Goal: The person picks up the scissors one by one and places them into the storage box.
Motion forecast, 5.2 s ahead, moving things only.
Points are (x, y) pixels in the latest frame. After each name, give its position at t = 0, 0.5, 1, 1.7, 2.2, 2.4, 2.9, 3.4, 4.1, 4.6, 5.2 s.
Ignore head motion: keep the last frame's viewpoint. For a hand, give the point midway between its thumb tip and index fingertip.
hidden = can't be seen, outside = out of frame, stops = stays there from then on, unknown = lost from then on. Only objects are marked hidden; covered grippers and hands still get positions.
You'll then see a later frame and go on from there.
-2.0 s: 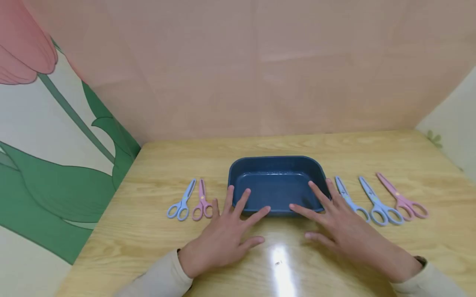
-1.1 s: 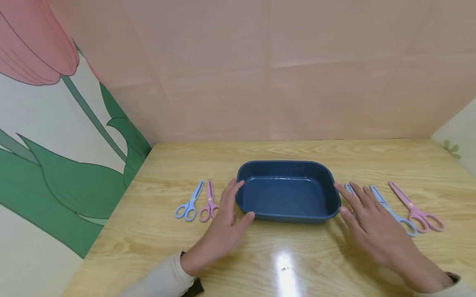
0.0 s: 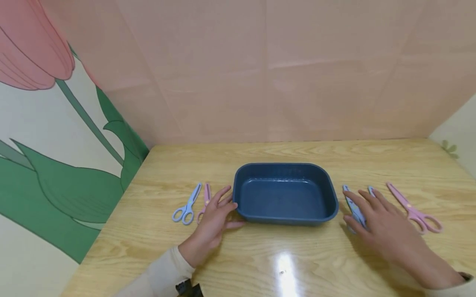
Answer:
right hand: (354, 203) (363, 221) (371, 225) (370, 228) (373, 219) (377, 213) (379, 205) (380, 208) (382, 213) stops

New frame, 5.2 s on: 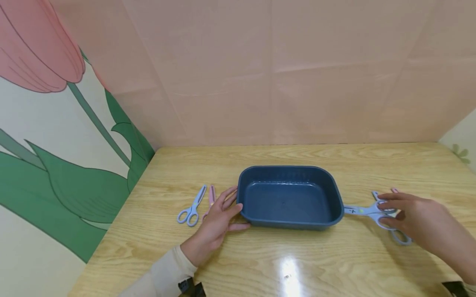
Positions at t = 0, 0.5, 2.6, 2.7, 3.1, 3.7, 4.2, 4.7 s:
large light blue scissors: (370, 211) (370, 212) hidden hidden (350, 185) (329, 183) (326, 189) (329, 198)

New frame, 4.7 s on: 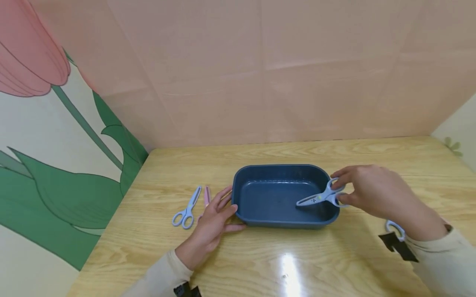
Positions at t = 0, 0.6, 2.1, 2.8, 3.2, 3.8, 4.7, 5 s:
large light blue scissors: (324, 196) (321, 198) (310, 201) (304, 201) (303, 202) (300, 211) stops
right hand: (342, 197) (339, 200) (330, 203) (323, 203) (323, 204) (323, 207) (344, 189) (360, 190)

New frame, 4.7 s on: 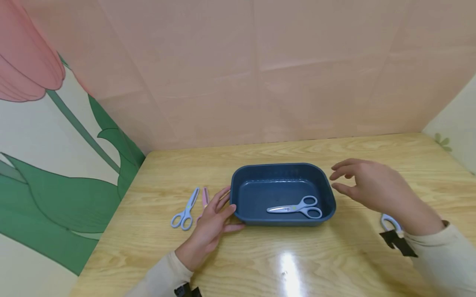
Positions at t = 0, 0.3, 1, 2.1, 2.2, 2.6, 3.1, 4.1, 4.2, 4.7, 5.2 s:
large light blue scissors: (388, 219) (388, 219) (388, 219) (374, 205) (373, 204) (367, 202) (363, 202) (356, 198) stops
right hand: (339, 186) (355, 186) (381, 195) unknown

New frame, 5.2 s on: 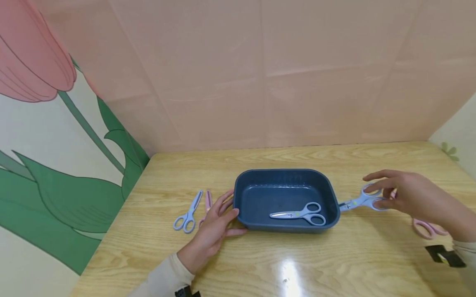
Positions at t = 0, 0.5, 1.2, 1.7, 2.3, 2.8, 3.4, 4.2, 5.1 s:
large light blue scissors: (360, 201) (361, 203) (361, 206) (361, 206) (361, 207) (361, 207) (362, 207) (365, 203) (377, 192)
right hand: (379, 200) (381, 203) (382, 207) (382, 208) (383, 208) (383, 209) (383, 208) (388, 204) (398, 195)

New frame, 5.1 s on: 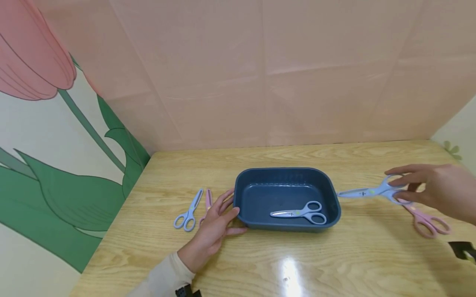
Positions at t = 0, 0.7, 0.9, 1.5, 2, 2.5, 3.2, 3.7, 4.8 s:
large light blue scissors: (379, 191) (377, 187) (373, 189) (365, 191) (356, 192) (351, 193) (346, 192) (334, 185) (316, 189)
right hand: (400, 194) (401, 192) (397, 192) (388, 189) (380, 196) (373, 198) (365, 190) (355, 181) (336, 191)

